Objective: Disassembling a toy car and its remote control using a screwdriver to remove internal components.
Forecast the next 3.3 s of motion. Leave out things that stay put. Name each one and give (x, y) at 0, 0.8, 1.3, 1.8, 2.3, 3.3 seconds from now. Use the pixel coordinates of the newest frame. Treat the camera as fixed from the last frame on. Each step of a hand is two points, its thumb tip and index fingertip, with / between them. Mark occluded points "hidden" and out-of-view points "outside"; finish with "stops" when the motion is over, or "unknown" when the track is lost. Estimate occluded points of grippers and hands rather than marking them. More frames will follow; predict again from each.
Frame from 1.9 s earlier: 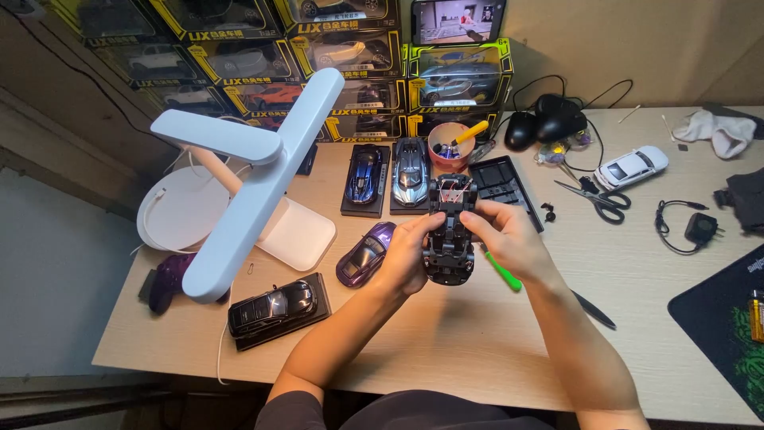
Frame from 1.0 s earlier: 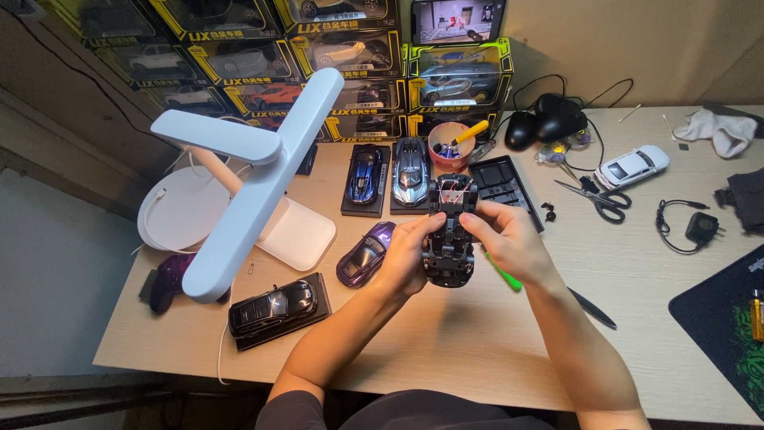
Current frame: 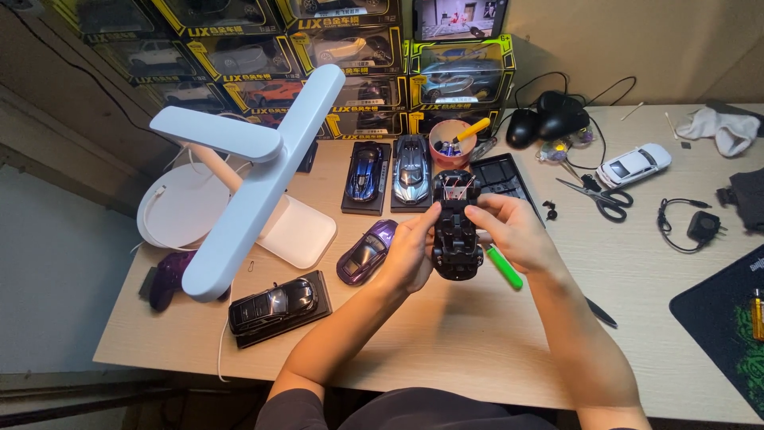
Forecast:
black toy car chassis: (455, 228) (455, 229) (449, 229) (451, 229) (454, 225) (438, 212)
left hand: (444, 206)/(455, 218) (454, 214)/(457, 207) (449, 204)/(453, 203) (448, 207)/(451, 200) (451, 215)/(451, 194) (424, 197)/(428, 194)
right hand: (465, 210)/(460, 210) (460, 205)/(460, 211) (450, 208)/(450, 213) (449, 207)/(448, 210) (457, 216)/(455, 206) (441, 239)/(439, 220)

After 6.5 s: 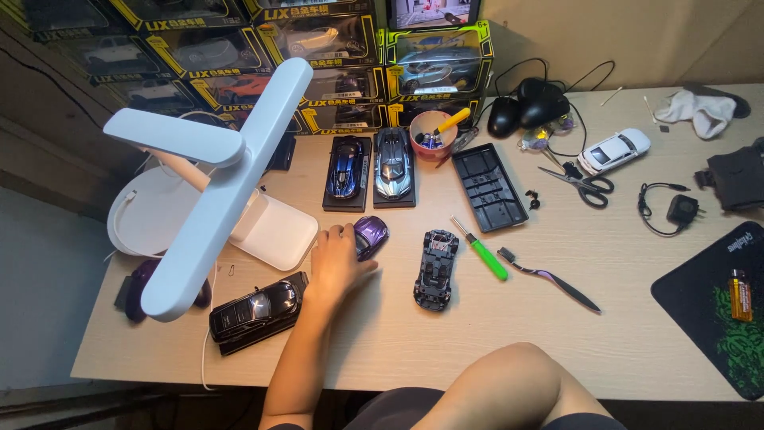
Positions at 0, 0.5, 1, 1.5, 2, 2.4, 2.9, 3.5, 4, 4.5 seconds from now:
purple toy car body shell: (363, 241) (373, 239) (443, 255) (443, 256) (441, 255) (443, 257) (426, 244) (420, 266) (448, 243) (452, 238)
left hand: (372, 268)/(349, 228) (381, 255)/(355, 235) (454, 277)/(420, 233) (455, 279)/(423, 239) (459, 281)/(420, 238) (451, 286)/(422, 243) (434, 272)/(408, 231) (425, 298)/(431, 229) (429, 265)/(443, 219) (427, 257)/(442, 219)

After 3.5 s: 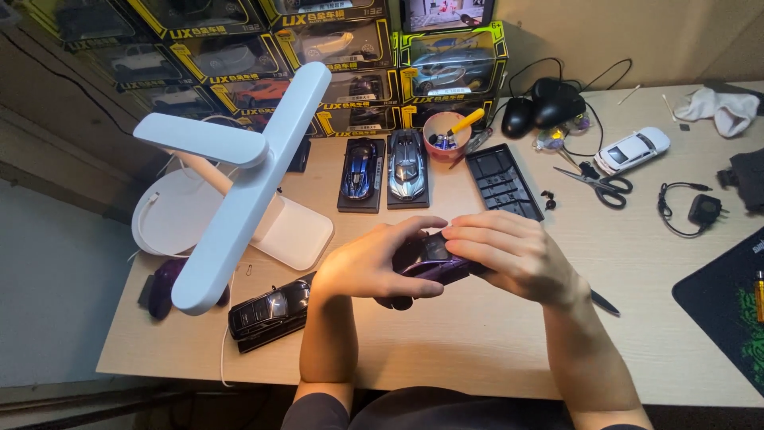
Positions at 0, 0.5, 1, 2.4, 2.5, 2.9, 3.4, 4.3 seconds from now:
black toy car chassis: hidden hidden hidden (468, 222) (464, 220) (448, 236) (427, 231) (428, 230)
purple toy car body shell: (434, 259) (462, 236) (467, 230) (463, 201) (456, 200) hidden hidden hidden
left hand: (440, 292)/(445, 225) (443, 260)/(457, 213) (441, 251)/(456, 214) (406, 237)/(432, 197) (398, 207)/(430, 202) (449, 235)/(468, 232) (426, 240)/(442, 225) (430, 239)/(434, 218)
right hand: (454, 258)/(448, 250) (478, 234)/(485, 211) (484, 234)/(492, 205) (498, 215)/(510, 170) (495, 208)/(505, 161) (468, 215)/(461, 190) (521, 207)/(519, 200) (519, 207)/(518, 209)

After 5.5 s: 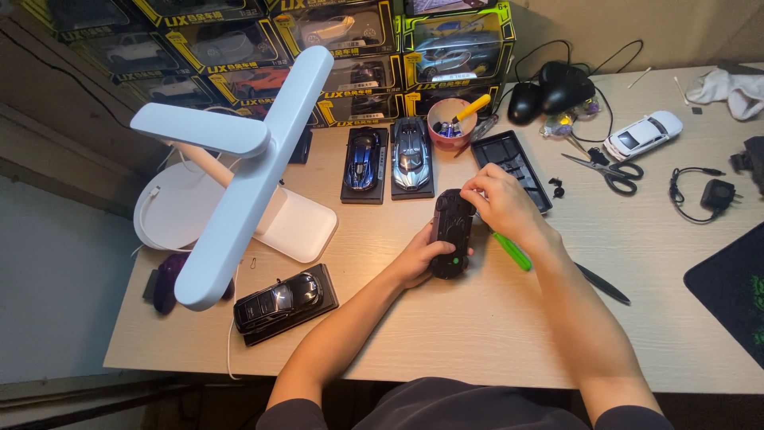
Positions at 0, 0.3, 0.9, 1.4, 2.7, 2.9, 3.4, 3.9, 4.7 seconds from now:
black toy car chassis: (451, 233) (453, 236) (438, 224) (437, 222) (423, 212) stops
left hand: (457, 248)/(460, 226) (459, 254)/(464, 228) (440, 231)/(446, 213) (439, 226)/(445, 211) (404, 203)/(444, 206) (403, 203)/(443, 206) stops
right hand: (465, 192)/(466, 192) (467, 195)/(470, 194) (525, 176)/(523, 173) (523, 202)/(522, 200) (431, 247)/(449, 245) (432, 247)/(452, 247) (435, 246)/(448, 245) (434, 250)/(441, 249) (440, 259)/(440, 258)

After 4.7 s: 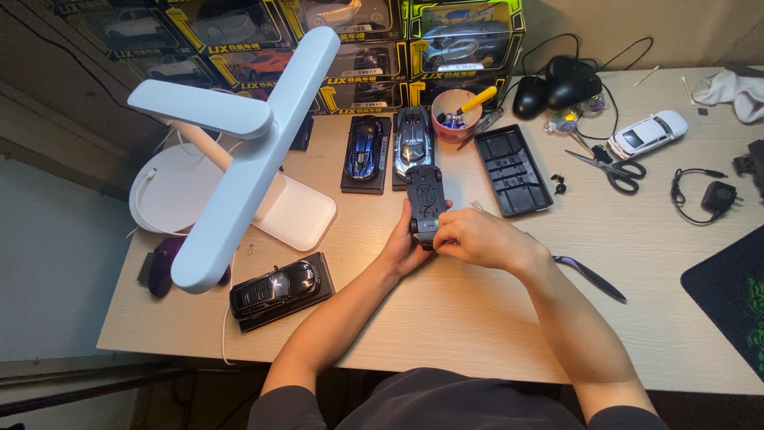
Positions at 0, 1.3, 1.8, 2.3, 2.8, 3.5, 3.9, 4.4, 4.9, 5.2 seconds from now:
black toy car chassis: (426, 204) (436, 210) (452, 229) stops
green-handled screwdriver: hidden (520, 203) (530, 162) (509, 162) (509, 162) (512, 178) (512, 185) (510, 186) (510, 190) (505, 185)
left hand: (405, 199)/(443, 196) (416, 200)/(454, 204) (438, 215)/(468, 231) (434, 213)/(463, 226) (435, 215)/(464, 226) (441, 224)/(464, 220) (443, 228)/(465, 221) stops
right hand: (440, 251)/(441, 251) (533, 201)/(532, 199) (528, 157)/(537, 144) (511, 159)/(519, 145) (511, 161)/(516, 148) (511, 167)/(520, 161) (523, 187)/(524, 174) (519, 181)/(526, 174) (512, 180)/(537, 181) (513, 181)/(526, 175)

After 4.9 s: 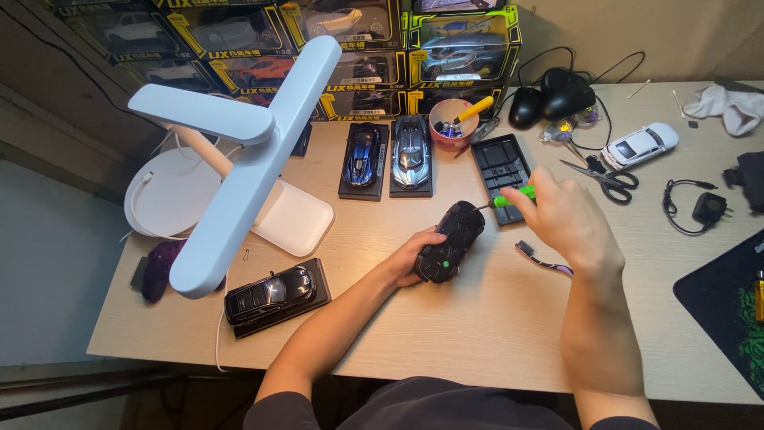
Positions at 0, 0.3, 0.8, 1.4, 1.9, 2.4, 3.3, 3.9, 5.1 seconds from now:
right hand: (510, 190)/(535, 191) (511, 191)/(524, 185) (506, 184)/(533, 187) (507, 192)/(527, 188) (502, 197)/(518, 178) (510, 191)/(523, 183) stops

